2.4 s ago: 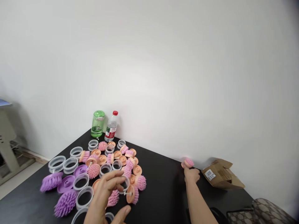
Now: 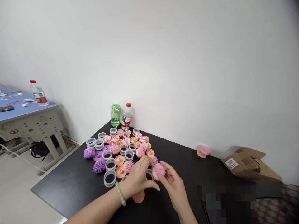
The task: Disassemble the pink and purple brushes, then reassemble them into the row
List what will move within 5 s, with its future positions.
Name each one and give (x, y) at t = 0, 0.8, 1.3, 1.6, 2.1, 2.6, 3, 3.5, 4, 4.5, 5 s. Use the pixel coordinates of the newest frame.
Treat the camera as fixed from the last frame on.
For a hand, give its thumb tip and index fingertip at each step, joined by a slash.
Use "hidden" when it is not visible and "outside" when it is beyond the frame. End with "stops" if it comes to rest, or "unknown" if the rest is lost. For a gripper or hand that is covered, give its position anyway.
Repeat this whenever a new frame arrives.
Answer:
pink bristle brush head: (159, 170) (160, 172) (160, 179) (157, 181) (158, 177) (158, 178) (156, 180) (161, 175) (160, 174) (159, 173) (141, 153)
clear plastic brush cup: (155, 174) (146, 171) (145, 172) (141, 175) (144, 169) (142, 171) (142, 172) (146, 171) (145, 171) (145, 172) (139, 161)
left hand: (160, 185)/(153, 168) (151, 182)/(153, 167) (155, 186)/(154, 168) (153, 172)/(152, 170) (152, 181)/(152, 163) (154, 181)/(151, 168) (154, 178)/(152, 170) (152, 178)/(153, 161) (154, 176)/(153, 163) (155, 180)/(150, 167) (146, 163)/(142, 146)
right hand: (159, 172)/(160, 162) (161, 177)/(164, 167) (157, 184)/(161, 170) (155, 187)/(156, 174) (156, 182)/(159, 170) (155, 181)/(157, 172) (156, 183)/(153, 173) (158, 176)/(158, 169) (159, 175)/(161, 165) (158, 178)/(162, 166) (149, 181)/(151, 169)

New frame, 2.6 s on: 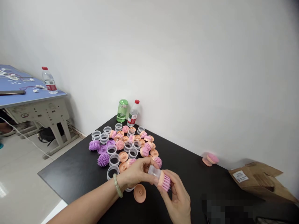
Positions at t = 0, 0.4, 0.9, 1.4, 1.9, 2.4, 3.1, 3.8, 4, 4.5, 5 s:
pink bristle brush head: (164, 182) (163, 183) (168, 179) (167, 178) (165, 176) (148, 153) (147, 162) (149, 167) (149, 168) stops
clear plastic brush cup: (154, 174) (153, 175) (157, 174) (156, 174) (154, 174) (149, 161) (156, 166) (157, 172) (158, 173) (158, 173) (157, 175)
peach oval brush lid: (140, 194) (140, 194) (140, 194) (140, 194) (140, 194) (140, 194) (161, 175) (164, 175) (166, 176) (165, 176) (163, 177)
left hand: (161, 185)/(158, 170) (161, 181)/(158, 172) (160, 181)/(161, 163) (162, 179)/(159, 165) (162, 183)/(156, 169) (152, 164)/(149, 146) (157, 174)/(153, 159) (161, 182)/(156, 164) (162, 183)/(156, 165) (161, 182)/(154, 166) (161, 176)/(155, 171)
right hand: (161, 184)/(163, 174) (162, 186)/(160, 176) (164, 179)/(163, 171) (165, 178)/(167, 168) (164, 180)/(168, 168) (152, 182)/(155, 169) (163, 183)/(159, 167) (160, 179)/(166, 167) (163, 180)/(165, 168) (163, 181)/(164, 167) (161, 183)/(163, 166)

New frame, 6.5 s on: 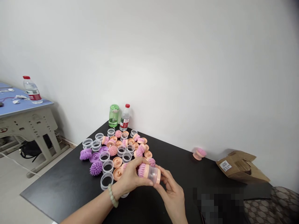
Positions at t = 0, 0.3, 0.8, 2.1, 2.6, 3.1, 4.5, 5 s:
pink bristle brush head: (143, 171) (144, 170) (145, 173) (146, 175) (145, 172) (145, 174) (146, 171) (165, 164)
clear plastic brush cup: (152, 174) (152, 175) (155, 177) (155, 178) (154, 177) (152, 180) (155, 177) (162, 169)
peach oval brush lid: (158, 176) (157, 178) (160, 179) (161, 179) (159, 180) (158, 183) (158, 180) (161, 172)
left hand: (155, 185)/(149, 166) (154, 181)/(150, 168) (157, 188)/(152, 169) (157, 190)/(155, 171) (156, 183)/(152, 170) (155, 175)/(151, 174) (156, 183)/(149, 166) (153, 187)/(154, 165)
right hand: (155, 181)/(157, 168) (153, 183)/(156, 169) (155, 181)/(157, 173) (158, 181)/(157, 175) (155, 188)/(159, 172) (162, 184)/(154, 182) (156, 175)/(151, 175) (159, 168)/(160, 164)

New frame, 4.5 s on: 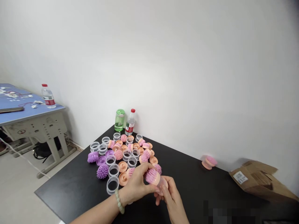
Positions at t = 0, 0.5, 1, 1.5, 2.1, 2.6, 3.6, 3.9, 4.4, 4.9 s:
pink bristle brush head: (152, 177) (171, 171) (199, 158) (200, 156) stops
clear plastic brush cup: (161, 184) (169, 177) (197, 162) (199, 159) stops
peach oval brush lid: (164, 187) (168, 180) (184, 169) (197, 161) stops
pink bristle brush head: (157, 169) (157, 169) (157, 169) (157, 169) (158, 180) (163, 181) (163, 189) (164, 190) (162, 197) (163, 199)
clear plastic brush cup: (129, 197) (129, 197) (129, 197) (129, 197) (129, 197) (131, 196) (152, 186) (152, 186) (150, 191) (151, 190)
right hand: (162, 182)/(157, 182) (165, 174)/(166, 171) (195, 159)/(199, 159) (180, 154)/(181, 156) (155, 180)/(157, 174) (159, 180)/(162, 174) (159, 194)/(162, 179) (157, 200)/(163, 181) (159, 203)/(160, 187) (160, 207)/(164, 189)

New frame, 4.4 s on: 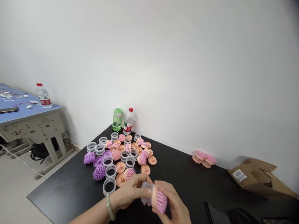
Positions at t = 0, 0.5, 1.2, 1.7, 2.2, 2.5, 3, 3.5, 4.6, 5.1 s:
pink bristle brush head: (159, 200) (160, 202) (160, 193) (159, 194) (162, 191) (164, 189) (163, 188) (162, 189) (147, 175) (113, 147)
clear plastic brush cup: (147, 193) (148, 193) (148, 187) (148, 187) (150, 186) (152, 184) (153, 183) (151, 184) (142, 181) (116, 153)
left hand: (154, 193)/(152, 189) (153, 208)/(154, 187) (157, 205)/(155, 181) (156, 201)/(156, 181) (153, 209)/(152, 168) (152, 195)/(154, 174) (149, 188)/(152, 167) (150, 184)/(152, 173) (152, 193)/(149, 169) (121, 148)/(113, 141)
right hand: (157, 206)/(158, 189) (158, 210)/(161, 191) (160, 198)/(159, 184) (161, 198)/(157, 187) (159, 194)/(160, 183) (162, 193)/(163, 182) (161, 193)/(163, 181) (160, 194)/(162, 182) (162, 191)/(163, 176) (147, 171)/(146, 165)

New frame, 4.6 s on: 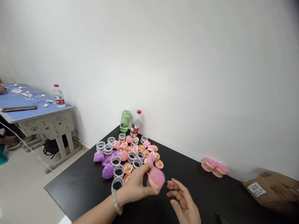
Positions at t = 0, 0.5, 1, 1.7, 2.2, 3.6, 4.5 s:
pink bristle brush head: (156, 178) (123, 147) (129, 149) (133, 151) (148, 170) (151, 177) (154, 183)
clear plastic brush cup: (151, 183) (127, 153) (136, 153) (140, 157) (155, 181) (160, 186) (163, 192)
peach oval brush lid: (153, 173) (153, 173) (153, 174) (153, 174) (161, 188) (166, 190) (169, 196)
left hand: (162, 197)/(158, 172) (130, 149)/(123, 142) (135, 151)/(134, 146) (136, 153)/(137, 151) (156, 184)/(151, 167) (160, 181)/(154, 177) (166, 203)/(156, 182)
right hand: (170, 196)/(171, 181) (154, 174)/(154, 168) (150, 168)/(146, 156) (152, 177)/(152, 170) (160, 194)/(160, 180) (162, 197)/(167, 181) (168, 191)/(162, 196)

